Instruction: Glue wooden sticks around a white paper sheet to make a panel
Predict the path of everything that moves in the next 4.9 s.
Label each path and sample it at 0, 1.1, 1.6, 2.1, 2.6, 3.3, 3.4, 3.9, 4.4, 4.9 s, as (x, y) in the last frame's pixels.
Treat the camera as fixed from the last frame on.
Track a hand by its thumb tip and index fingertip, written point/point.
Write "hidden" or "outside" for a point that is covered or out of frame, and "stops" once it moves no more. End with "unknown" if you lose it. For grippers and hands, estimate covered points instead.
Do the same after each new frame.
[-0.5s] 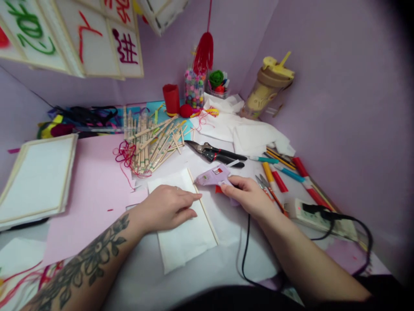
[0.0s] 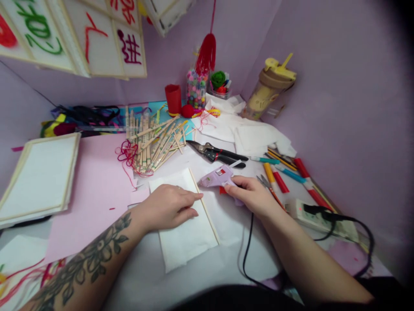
purple hot glue gun: (221, 178) (221, 179) (217, 171) (218, 172) (218, 173) (217, 169) (217, 170) (217, 171) (217, 172) (235, 167)
left hand: (196, 213)/(202, 202) (196, 212)/(201, 204) (196, 211)/(202, 201) (195, 211)/(201, 202) (195, 211)/(202, 201) (195, 211)/(202, 202) (195, 212)/(202, 202) (195, 212)/(203, 201) (195, 212)/(202, 201) (204, 226)/(196, 221)
right hand: (223, 186)/(223, 192) (223, 186)/(224, 193) (216, 178)/(219, 188) (218, 180)/(222, 189) (218, 181)/(224, 190) (217, 178)/(220, 187) (217, 178)/(221, 188) (217, 179)/(222, 189) (219, 181)/(224, 190) (236, 174)/(237, 184)

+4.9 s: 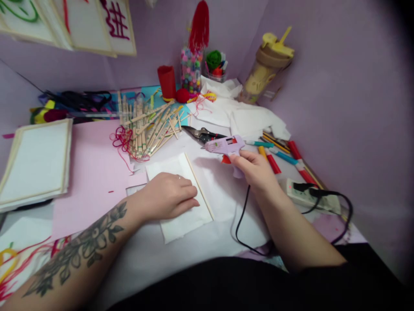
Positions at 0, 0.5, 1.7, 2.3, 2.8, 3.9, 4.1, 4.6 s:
purple hot glue gun: (228, 148) (225, 150) (249, 138) (276, 130) (248, 142) (244, 146) (243, 147) (241, 147)
white paper sheet with stick edge: (180, 197) (180, 197) (181, 204) (193, 193) (193, 200) stops
wooden chopstick: hidden hidden hidden hidden hidden (105, 128) (104, 132) (124, 137)
wooden chopstick: hidden hidden hidden hidden hidden (58, 108) (50, 111) (73, 110)
clear plastic chopstick wrapper: hidden hidden hidden hidden hidden (123, 136) (122, 140) (138, 144)
left hand: (198, 202)/(191, 199) (201, 216)/(208, 202) (205, 207)/(208, 200) (172, 162)/(174, 164) (140, 130)/(139, 134) (90, 112)/(103, 112) (89, 120)/(114, 123) (112, 113)/(129, 140)
right hand: (229, 155)/(230, 165) (227, 158)/(231, 168) (249, 144)/(249, 156) (272, 138)/(270, 146) (246, 149)/(248, 160) (239, 157)/(245, 166) stops

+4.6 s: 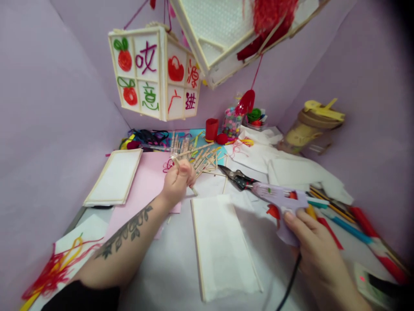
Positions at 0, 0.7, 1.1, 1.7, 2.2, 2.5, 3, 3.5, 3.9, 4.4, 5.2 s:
purple hot glue gun: (285, 202) (288, 202) (312, 212) (337, 211) (362, 211) (346, 211) (328, 206) (289, 207) (258, 211) (261, 204) (243, 199)
wooden chopstick: (185, 176) (204, 169) (250, 222) (259, 204) (253, 212) (257, 217) (207, 170) (225, 213) (220, 229) (221, 220) (206, 177)
wooden chopstick: (185, 176) (204, 169) (251, 220) (259, 202) (253, 207) (257, 214) (203, 171) (199, 185) (199, 185) (199, 185) hidden
clear plastic chopstick wrapper: (185, 176) (207, 167) (241, 220) (222, 198) (174, 150) (166, 146) stops
left hand: (185, 162)/(185, 177) (209, 179)/(205, 187) (246, 226)/(238, 233) (211, 198)/(212, 204) (199, 174)/(198, 164) (232, 223)/(230, 224) (197, 176)/(200, 172) (211, 207)/(210, 205) (196, 237)/(204, 219) (200, 215)/(198, 211) (204, 189)/(211, 185)
right hand: (282, 213)/(292, 227) (280, 209)/(280, 213) (268, 215)/(270, 216) unknown

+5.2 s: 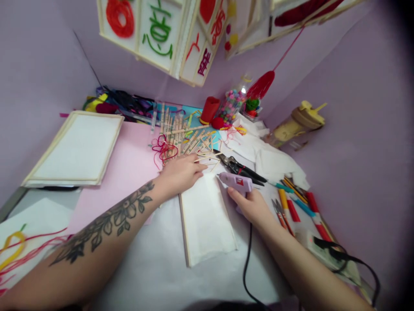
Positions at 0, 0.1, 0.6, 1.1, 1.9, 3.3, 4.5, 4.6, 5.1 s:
purple hot glue gun: (237, 183) (237, 182) (236, 181) (235, 182) (238, 185) (248, 210) (260, 243) (261, 247) (268, 261)
left hand: (200, 172)/(206, 168) (201, 174)/(202, 173) (199, 172)/(198, 176) stops
right hand: (229, 189)/(229, 191) (229, 188)/(229, 191) (227, 187)/(229, 193) (226, 188)/(232, 197) (229, 191)/(233, 201) (239, 217)/(240, 223) (251, 252)/(249, 252) (252, 255)/(251, 255) (259, 272)/(255, 263)

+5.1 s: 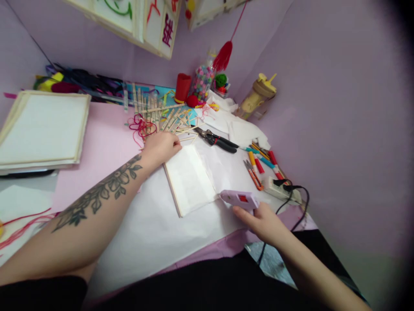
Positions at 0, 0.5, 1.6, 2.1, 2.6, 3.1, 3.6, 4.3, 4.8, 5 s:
purple hot glue gun: (241, 200) (243, 203) (242, 158) stops
wooden chopstick: (180, 136) (181, 137) (181, 136) (207, 155) (211, 168) (207, 164) (209, 166) stops
left hand: (178, 146)/(177, 148) (179, 146)/(177, 148) (179, 145)/(177, 145) (191, 149)/(198, 152) (196, 151)/(204, 146) (185, 145)/(189, 132) (186, 151)/(191, 139) (186, 151)/(195, 140) stops
right hand: (234, 207)/(232, 206) (237, 211)/(234, 210) (244, 163)/(251, 164) (233, 170)/(225, 162) (228, 197)/(219, 189) (224, 199)/(216, 194) (225, 196)/(215, 193) (222, 194)/(213, 191) (222, 195)/(213, 193) (222, 195)/(218, 190)

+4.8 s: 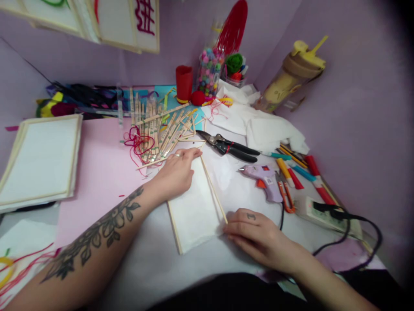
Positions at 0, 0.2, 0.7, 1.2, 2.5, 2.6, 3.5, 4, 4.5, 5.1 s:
left hand: (189, 171)/(201, 153) (189, 172)/(201, 153) (195, 170)/(202, 154) (195, 170)/(202, 154) (195, 171)/(201, 156) (194, 170)/(201, 157) (197, 170)/(206, 158) (204, 182)/(209, 171) stops
right hand: (234, 236)/(221, 234) (235, 234)/(228, 229) (232, 230)/(237, 218) (234, 230)/(236, 216) (234, 230)/(235, 213) (234, 230)/(235, 214) (236, 237)/(234, 221) (234, 240)/(229, 224) (232, 243)/(227, 225) (237, 240)/(232, 225)

